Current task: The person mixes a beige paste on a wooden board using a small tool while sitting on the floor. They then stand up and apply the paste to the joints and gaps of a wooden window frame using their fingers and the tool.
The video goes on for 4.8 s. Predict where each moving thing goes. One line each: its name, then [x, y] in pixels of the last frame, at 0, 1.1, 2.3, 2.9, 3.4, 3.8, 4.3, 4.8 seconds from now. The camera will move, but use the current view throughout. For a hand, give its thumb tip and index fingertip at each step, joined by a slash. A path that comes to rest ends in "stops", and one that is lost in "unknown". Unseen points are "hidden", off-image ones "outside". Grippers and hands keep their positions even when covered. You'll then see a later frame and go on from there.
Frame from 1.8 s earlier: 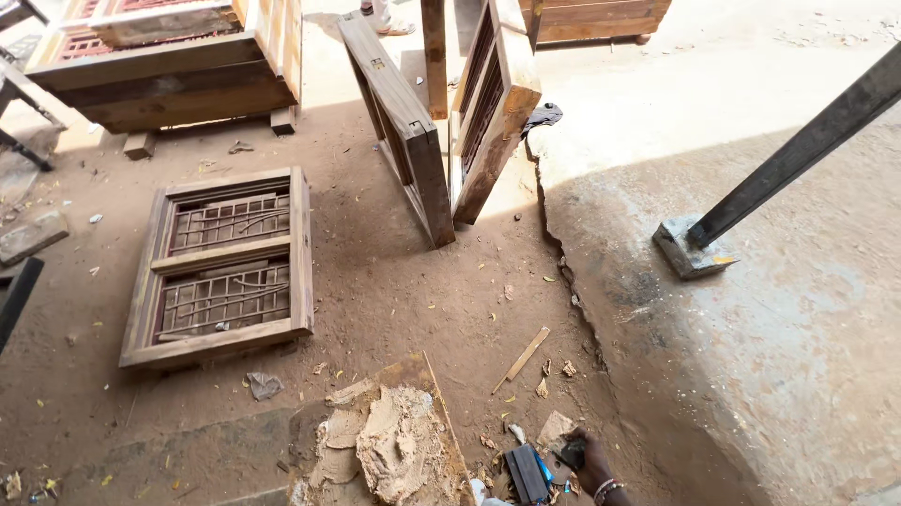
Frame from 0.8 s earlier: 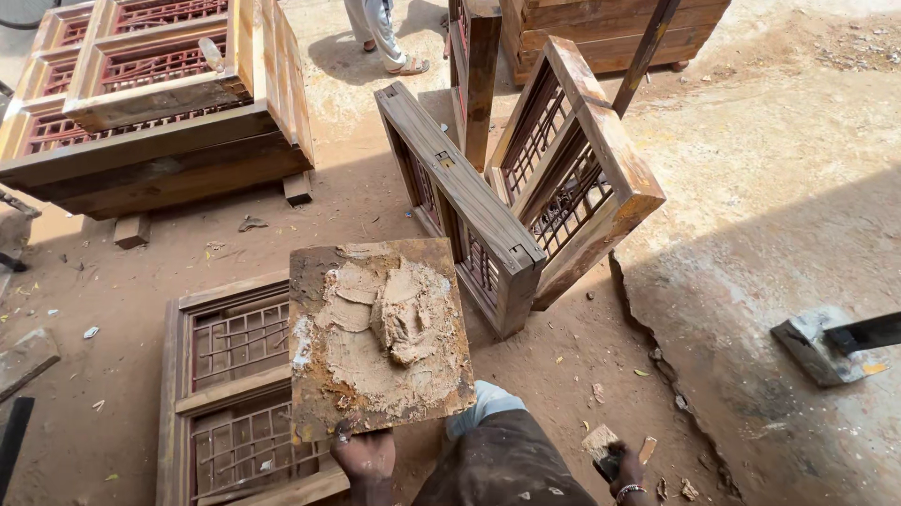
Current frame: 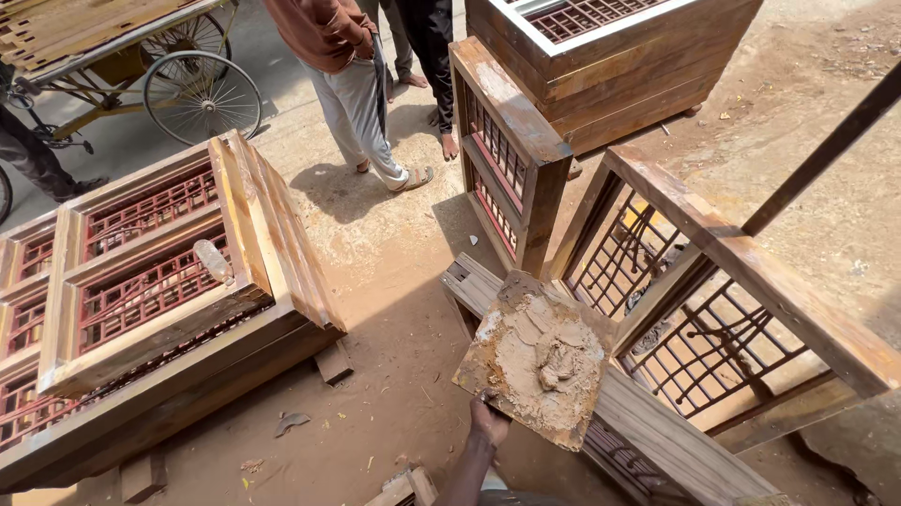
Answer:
square board with beige paste: [535, 360] [514, 340] [503, 330] stops
small flat putty scraper: hidden [548, 357] outside [767, 489] outside outside outside outside
left hand: [493, 382]/[503, 368] [457, 367]/[480, 374] [447, 351]/[474, 349] [452, 351]/[476, 348] [448, 352]/[472, 349] [448, 354]/[475, 352] [452, 345]/[483, 342] [450, 352]/[479, 345]
right hand: [680, 409]/[672, 403] [551, 366]/[544, 366] outside outside/[767, 498] outside outside outside outside

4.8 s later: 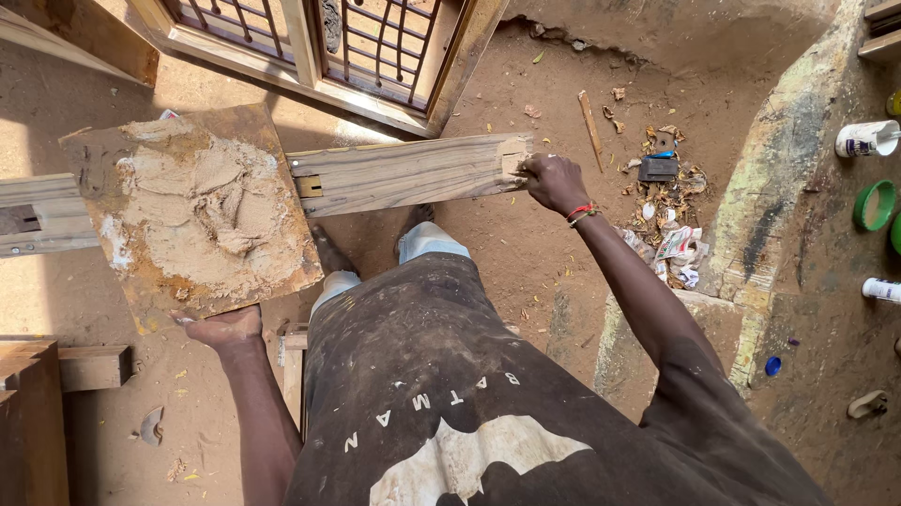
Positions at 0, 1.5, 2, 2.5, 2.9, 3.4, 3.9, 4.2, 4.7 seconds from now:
square board with beige paste: [194, 216] [198, 220] [199, 211] [202, 213] [201, 211] [207, 204] [200, 196] stops
small flat putty scraper: [521, 169] [464, 185] [520, 168] [535, 143] [491, 170] [552, 181] [519, 166] [523, 148] [524, 145]
left hand: [170, 314]/[188, 267] [172, 310]/[199, 263] [170, 304]/[199, 267] [170, 312]/[201, 268] [171, 308]/[199, 265] [183, 309]/[222, 254] [200, 287]/[229, 254] [207, 279]/[229, 250] [210, 278]/[232, 248]
right hand: [528, 176]/[523, 172] [474, 177]/[483, 182] [522, 173]/[528, 170] [531, 145]/[536, 148] [493, 175]/[496, 171] [554, 190]/[551, 176] [524, 182]/[518, 170] [535, 153]/[525, 143] [532, 169]/[526, 154]

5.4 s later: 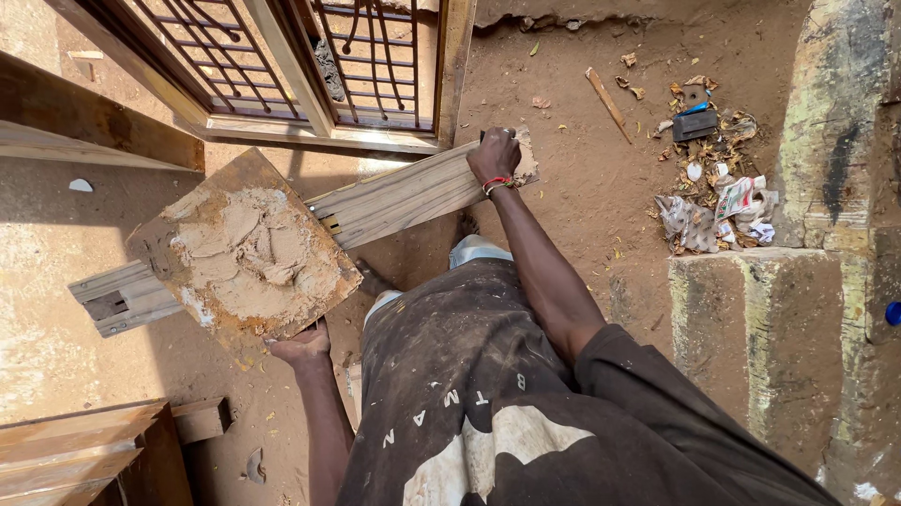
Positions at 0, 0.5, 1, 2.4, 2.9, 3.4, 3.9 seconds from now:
square board with beige paste: [245, 256] [246, 260] [247, 259] [245, 259] [239, 248] [240, 254] [300, 232]
small flat putty scraper: [486, 136] [513, 131] [502, 190] [527, 169] [491, 201] [569, 158] [538, 164]
left hand: [262, 327]/[278, 299] [260, 323]/[276, 296] [254, 330]/[270, 297] [256, 332]/[269, 297] [260, 332]/[277, 298] [255, 332]/[277, 307] [422, 231]/[413, 241]
right hand: [478, 152]/[489, 148] [519, 131]/[511, 124] [508, 196]/[499, 196] [535, 171]/[535, 159] [505, 197]/[502, 191] [575, 174]/[580, 154] [541, 175]/[541, 159]

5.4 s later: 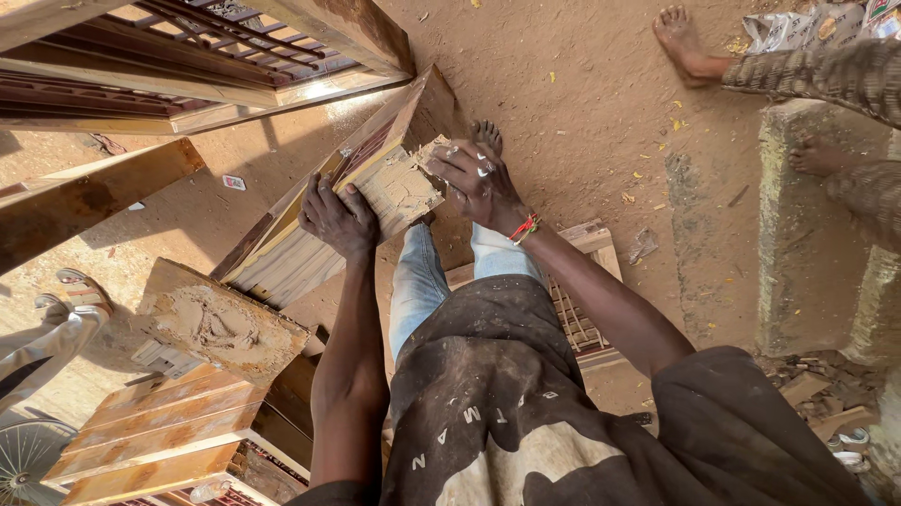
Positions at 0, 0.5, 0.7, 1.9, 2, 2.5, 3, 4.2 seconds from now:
small flat putty scraper: [438, 159] [449, 156] [428, 160] [460, 160] [461, 138] [450, 142] [466, 113] [451, 175]
right hand: [451, 182]/[434, 166] [463, 188]/[443, 169] [439, 189]/[417, 174] [474, 162]/[457, 154] [468, 144]/[453, 133] [450, 140]/[432, 122] [453, 118]/[441, 94] [467, 186]/[450, 174]

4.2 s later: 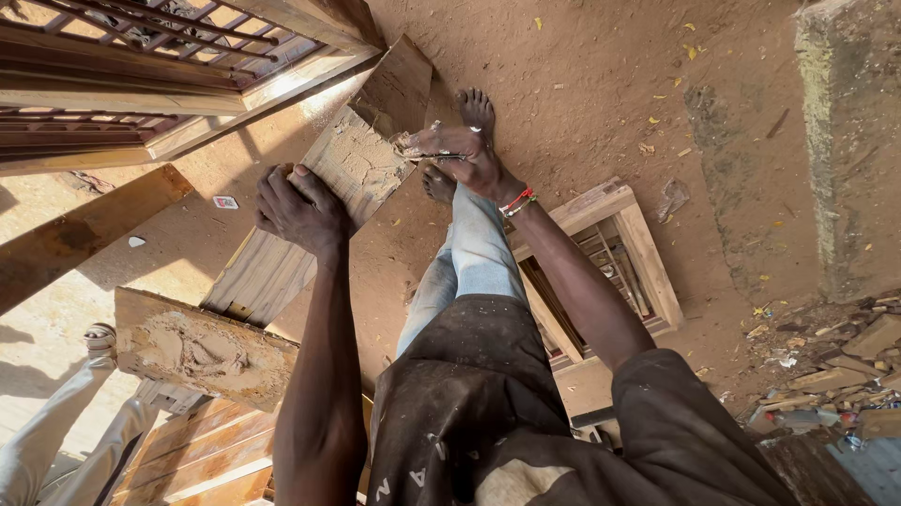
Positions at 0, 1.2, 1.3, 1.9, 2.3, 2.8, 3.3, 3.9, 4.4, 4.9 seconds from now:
small flat putty scraper: [422, 150] [364, 150] [355, 155] [361, 160] [344, 203] [361, 204] [325, 143] [327, 116] [404, 228] [379, 145]
left hand: [299, 167]/[291, 168] [291, 171]/[287, 175] [289, 172]/[286, 175] [288, 170]/[291, 173] [270, 176]/[278, 166] [272, 178]/[277, 172] [283, 169]/[290, 162] [281, 167]/[290, 159] [281, 168]/[292, 162] [271, 170]/[279, 160]
right hand: [443, 161]/[420, 149] [392, 174]/[358, 155] [385, 169]/[350, 153] [382, 181]/[343, 148] [382, 221]/[341, 193] [367, 202]/[355, 195] [322, 135]/[325, 125] [328, 109]/[330, 102] [416, 231]/[404, 229] [378, 134]/[383, 130]

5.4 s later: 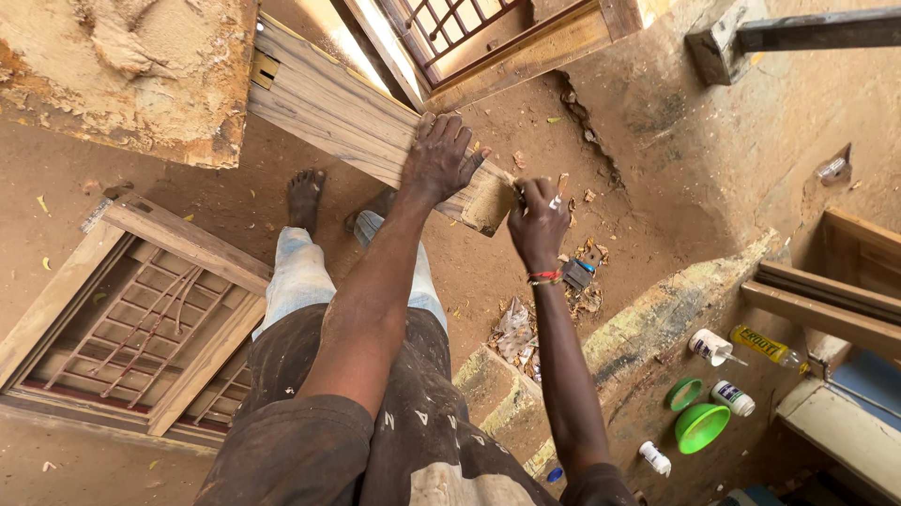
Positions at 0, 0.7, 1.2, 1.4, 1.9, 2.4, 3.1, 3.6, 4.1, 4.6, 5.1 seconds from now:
square board with beige paste: [120, 49] [120, 49] [120, 49] [120, 49] [120, 49] [120, 49] outside outside outside outside outside
small flat putty scraper: [517, 194] [477, 241] [517, 187] [494, 191] [558, 215] [547, 237] [343, 130] [279, 86] [256, 69] [225, 89] [306, 62]
left hand: [486, 149]/[465, 134] [479, 144]/[467, 132] [479, 142]/[465, 129] [480, 142]/[465, 132] [481, 141]/[467, 129] [317, 200]/[311, 198] outside outside outside outside outside
right hand: [519, 192]/[518, 186] [479, 250]/[473, 244] [525, 198]/[519, 183] [509, 195]/[504, 182] [564, 222]/[561, 211] [557, 245]/[562, 237] [362, 161]/[361, 125] [253, 118]/[281, 82] [235, 123]/[243, 67] [224, 143]/[215, 99] [306, 81]/[318, 73]

